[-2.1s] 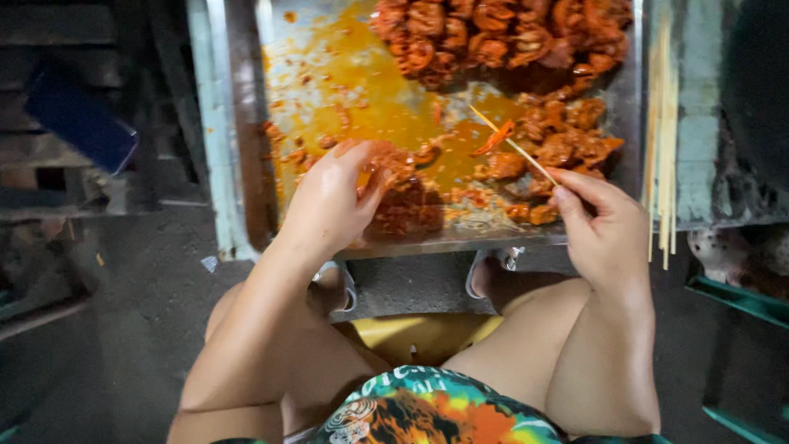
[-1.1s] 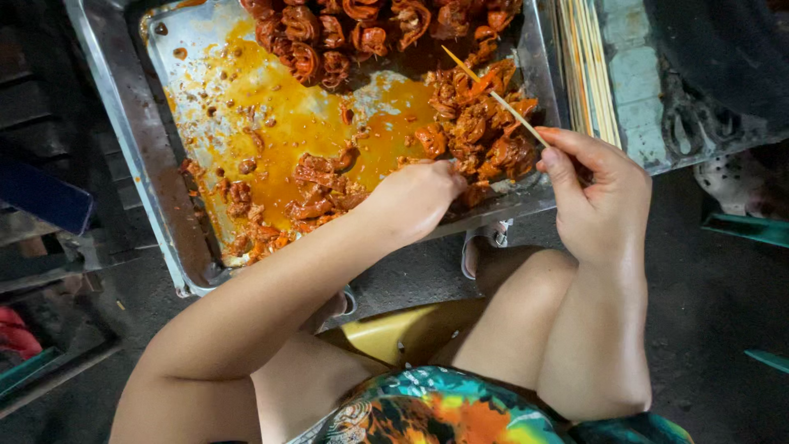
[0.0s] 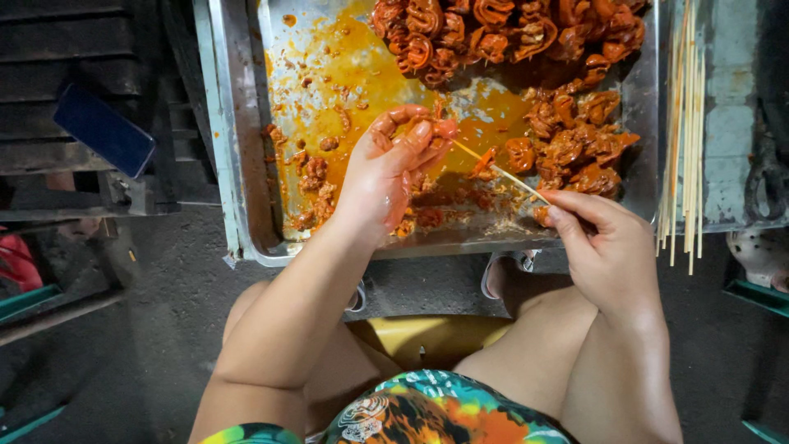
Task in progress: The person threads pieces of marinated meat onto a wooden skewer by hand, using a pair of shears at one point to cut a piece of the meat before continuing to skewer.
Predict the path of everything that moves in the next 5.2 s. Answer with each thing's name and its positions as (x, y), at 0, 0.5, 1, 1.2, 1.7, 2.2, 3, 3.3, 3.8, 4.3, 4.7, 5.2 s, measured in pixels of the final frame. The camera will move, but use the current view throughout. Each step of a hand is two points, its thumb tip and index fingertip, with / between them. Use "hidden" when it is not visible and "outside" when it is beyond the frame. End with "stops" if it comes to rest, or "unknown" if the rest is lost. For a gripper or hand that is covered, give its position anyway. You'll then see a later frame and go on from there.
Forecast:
wooden skewer: (503, 171) (496, 177) (503, 164) (499, 165) (488, 169) (484, 178) (484, 178) (486, 175) (486, 176) (483, 178) (479, 178) (524, 154)
small marinated meat strip: (483, 162) (470, 161) (485, 147) (481, 150) (471, 154) (463, 164) (461, 163) (463, 161) (463, 162) (461, 163) (510, 196) (553, 179)
folded marinated meat piece: (440, 130) (451, 133) (473, 139) (469, 143) (456, 148) (450, 157) (449, 158) (450, 155) (450, 156) (449, 159) (500, 192) (542, 175)
left hand: (420, 125)/(423, 111) (449, 144)/(458, 114) (433, 172)/(405, 129) (444, 153)/(436, 125) (421, 136)/(407, 102) (416, 139)/(403, 107) (422, 151)/(407, 107) (415, 143)/(405, 121) (416, 144)/(413, 132) (429, 160)/(433, 145) (481, 204)/(493, 181) (391, 169)/(402, 159)
right hand: (555, 210)/(550, 190) (537, 211)/(532, 191) (545, 206)/(541, 187) (543, 208)/(539, 188) (533, 209)/(529, 189) (534, 212)/(528, 194) (536, 211)/(532, 193) (538, 209)/(532, 190) (538, 211)/(530, 191) (531, 212)/(526, 191) (517, 208)/(521, 199) (560, 194)/(565, 188)

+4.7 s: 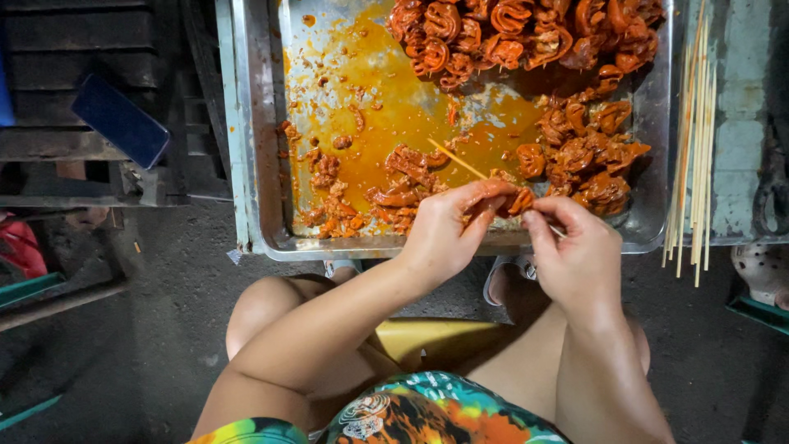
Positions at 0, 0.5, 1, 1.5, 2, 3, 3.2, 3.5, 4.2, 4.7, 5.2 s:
wooden skewer: (493, 183) (539, 160) (538, 158) (517, 169) (505, 180) (612, 144) (618, 144) (620, 138) (575, 174) (530, 184) (530, 182)
small marinated meat strip: (524, 201) (568, 186) (566, 186) (545, 195) (534, 201) (641, 186) (646, 186) (647, 183) (615, 201) (565, 213) (566, 212)
folded marinated meat piece: (514, 197) (557, 181) (556, 180) (535, 189) (523, 196) (631, 177) (637, 178) (639, 174) (605, 194) (556, 206) (556, 205)
ruffled marinated meat piece: hidden hidden hidden hidden hidden hidden hidden (564, 204) (482, 144) (472, 137) (469, 137)
left hand: (494, 208)/(508, 186) (405, 171)/(416, 161) (379, 150)/(382, 141) (421, 153)/(411, 147) (434, 144)/(433, 123) (508, 161)/(525, 143) (510, 157)/(522, 140) (556, 204)/(564, 188) (477, 140)/(490, 141) (458, 139)/(472, 129) (455, 140)/(459, 130)
right hand: (530, 214)/(534, 205) (573, 201)/(579, 196) (575, 200)/(579, 195) (558, 209)/(559, 198) (544, 214)/(552, 202) (649, 203)/(652, 200) (654, 204)/(659, 194) (655, 199)/(661, 191) (618, 216)/(620, 205) (579, 222)/(582, 208) (579, 219)/(582, 205)

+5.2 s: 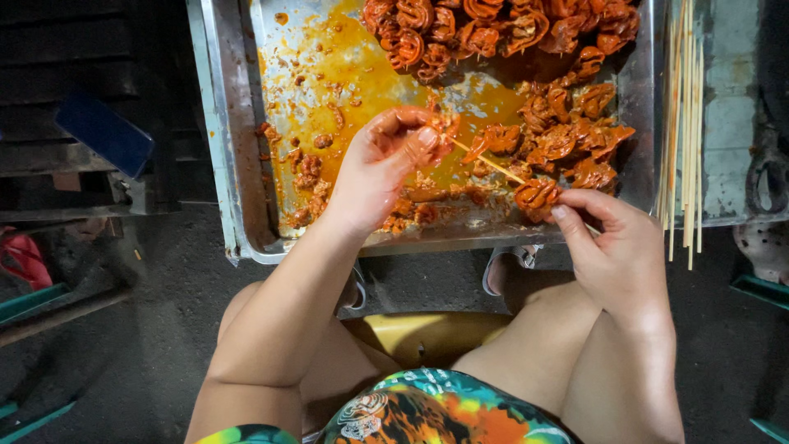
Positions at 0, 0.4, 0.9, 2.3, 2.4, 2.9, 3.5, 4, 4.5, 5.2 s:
wooden skewer: (508, 173) (505, 174) (505, 167) (484, 170) (485, 164) (513, 150) (476, 173) (472, 168) (476, 167) (479, 167)
small marinated meat strip: (545, 202) (537, 198) (540, 192) (518, 191) (521, 187) (546, 179) (514, 196) stops
folded marinated meat piece: (535, 195) (527, 191) (528, 185) (507, 186) (512, 180) (537, 171) (504, 189) (502, 187) (506, 186) (508, 184)
ruffled marinated meat piece: (441, 131) (462, 142) (460, 129) (488, 177) (490, 169) (518, 155) (482, 177) (480, 175) (484, 174) (487, 173)
left hand: (427, 134)/(431, 123) (451, 143)/(458, 129) (424, 132)/(423, 100) (468, 177)/(483, 149) (458, 166)/(465, 132) (389, 188)/(385, 183) (371, 135)/(387, 124) (382, 177)/(379, 158) (350, 149)/(344, 130) (393, 143)/(393, 137)
right hand: (558, 208)/(562, 194) (551, 207)/(557, 193) (550, 207)/(553, 193) (525, 209)/(529, 197) (529, 203)/(530, 191) (555, 196)/(560, 183) (525, 207)/(530, 194) stops

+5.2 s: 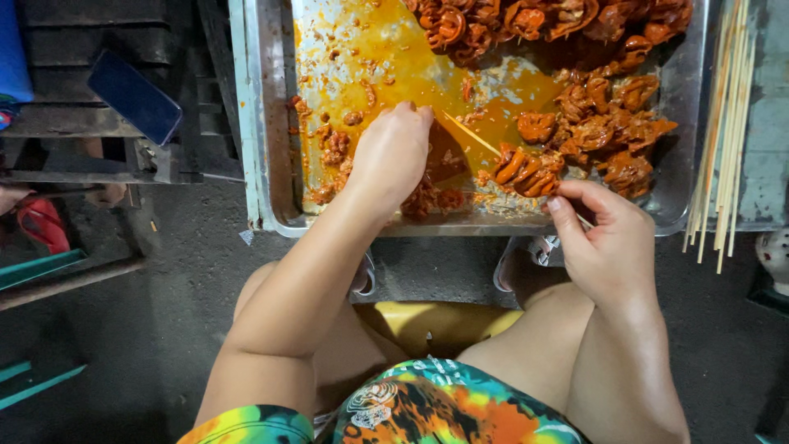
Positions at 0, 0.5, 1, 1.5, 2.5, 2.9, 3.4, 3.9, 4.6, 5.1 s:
wooden skewer: (508, 159) (507, 157) (513, 159) (646, 113) (714, 111) (707, 114) (685, 111) (682, 115) (590, 142) (628, 123)
small marinated meat strip: (545, 185) (543, 183) (546, 182) (675, 168) (724, 164) (718, 165) (698, 163) (694, 164) (624, 177) (652, 169)
folded marinated meat piece: (536, 178) (534, 175) (538, 175) (667, 154) (721, 149) (715, 151) (693, 149) (690, 150) (614, 167) (645, 155)
ruffled marinated meat piece: (515, 165) (513, 163) (517, 163) (654, 132) (712, 120) (707, 123) (685, 121) (681, 123) (593, 149) (631, 132)
long marinated meat strip: (427, 120) (439, 107) (460, 103) (616, 75) (675, 65) (672, 64) (644, 64) (649, 62) (553, 116) (591, 86)
left hand: (418, 130)/(419, 124) (434, 121)/(438, 99) (450, 131)/(451, 104) (499, 158)/(508, 129) (560, 152)/(572, 130) (595, 118)/(593, 103) (539, 172)/(551, 158) (551, 99)/(564, 96) (518, 71)/(537, 54) (490, 130)/(497, 121)
right hand: (555, 199)/(559, 186) (557, 198)/(561, 185) (558, 197)/(563, 186) (682, 185)/(689, 177) (721, 186)/(728, 178) (714, 180)/(714, 177) (697, 181)/(698, 180) (696, 182)/(701, 176) (633, 196)/(638, 183) (658, 189)/(666, 177)

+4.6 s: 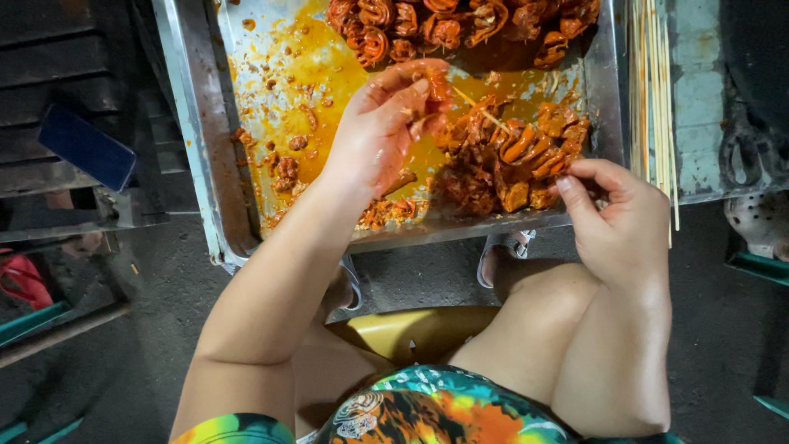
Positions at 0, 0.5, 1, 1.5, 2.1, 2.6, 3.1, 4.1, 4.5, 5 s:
wooden skewer: (515, 136) (545, 113) (537, 114) (550, 109) (528, 123) (509, 137) (557, 100) (476, 146) stops
small marinated meat strip: (554, 164) (577, 152) (570, 154) (580, 151) (562, 160) (547, 168) (595, 149) (524, 182) (515, 183) (515, 182)
folded marinated meat piece: (542, 155) (567, 140) (560, 142) (571, 139) (552, 149) (536, 158) (585, 137) (511, 169) (503, 171) (503, 170)
ruffled marinated meat piece: (520, 142) (550, 120) (543, 122) (554, 118) (535, 132) (516, 145) (569, 117) (487, 155) stops
long marinated meat strip: (478, 117) (506, 83) (503, 81) (516, 74) (487, 98) (472, 110) (543, 78) (446, 142) stops
curled marinated meat piece: hidden hidden hidden (491, 122) (448, 101) (448, 98) (534, 65) (447, 127) (437, 130) (442, 125)
marinated meat chunk: hidden hidden hidden hidden hidden hidden hidden (401, 110) (416, 117) (423, 113)
left hand: (424, 84)/(441, 65) (426, 139)/(433, 129) (461, 132)/(456, 109) (483, 144)/(508, 135) (441, 91)/(446, 78) (443, 93)/(441, 81) (478, 125)/(481, 77) (393, 113)/(407, 103) (416, 133)/(420, 105) (402, 134)/(375, 74)
right hand: (565, 181)/(568, 167) (586, 171)/(591, 158) (579, 171)/(584, 158) (589, 168)/(595, 157) (577, 176)/(581, 161) (561, 183)/(562, 169) (601, 165)/(606, 152) (540, 190)/(542, 173) (532, 191)/(534, 174) (530, 191)/(532, 174)

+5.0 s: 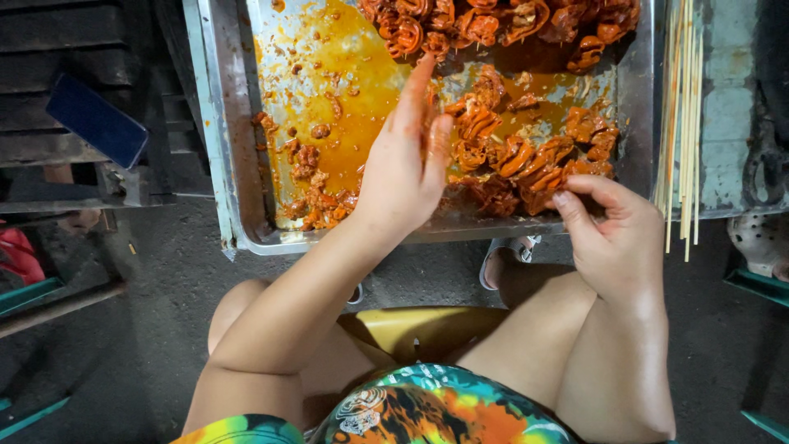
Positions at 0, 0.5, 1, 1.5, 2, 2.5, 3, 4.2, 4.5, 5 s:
wooden skewer: (508, 150) (509, 147) (503, 150) (497, 150) (497, 141) (487, 145) (488, 148) (486, 146) (483, 144) (489, 138)
small marinated meat strip: (546, 187) (549, 182) (539, 184) (529, 181) hidden hidden hidden hidden hidden hidden
folded marinated meat piece: (535, 174) (536, 170) (528, 172) (518, 171) (523, 168) (508, 172) (507, 170) (495, 160) (492, 158) (498, 151)
ruffled marinated meat piece: (515, 157) (518, 154) (509, 156) (499, 155) (508, 149) (493, 158) (490, 151) (480, 143) (480, 141) (485, 132)
curled marinated meat piece: (478, 122) (486, 116) (472, 118) (470, 119) (471, 106) (464, 119) (466, 126) (464, 124) (461, 116) (473, 108)
marinated meat chunk: (461, 107) (453, 98) (455, 103) (455, 105) (458, 90) (447, 104) (447, 101) (444, 97) (440, 98) (455, 79)
left hand: (444, 126)/(425, 62) (437, 105)/(428, 88) (442, 108)/(447, 90) (439, 116)/(452, 89) (499, 157)/(461, 78) (494, 153)/(446, 63) (453, 110)/(448, 79) (499, 158)/(473, 98) (479, 135)/(475, 104) (430, 110)/(431, 67)
right hand: (561, 198)/(565, 181) (559, 194)/(562, 181) (556, 198)/(559, 185) (538, 198)/(543, 187) (538, 200)/(540, 184) (526, 197)/(531, 186) (527, 198)/(529, 188) (517, 196)/(520, 190) (517, 195)/(519, 186) (522, 191)/(518, 184)

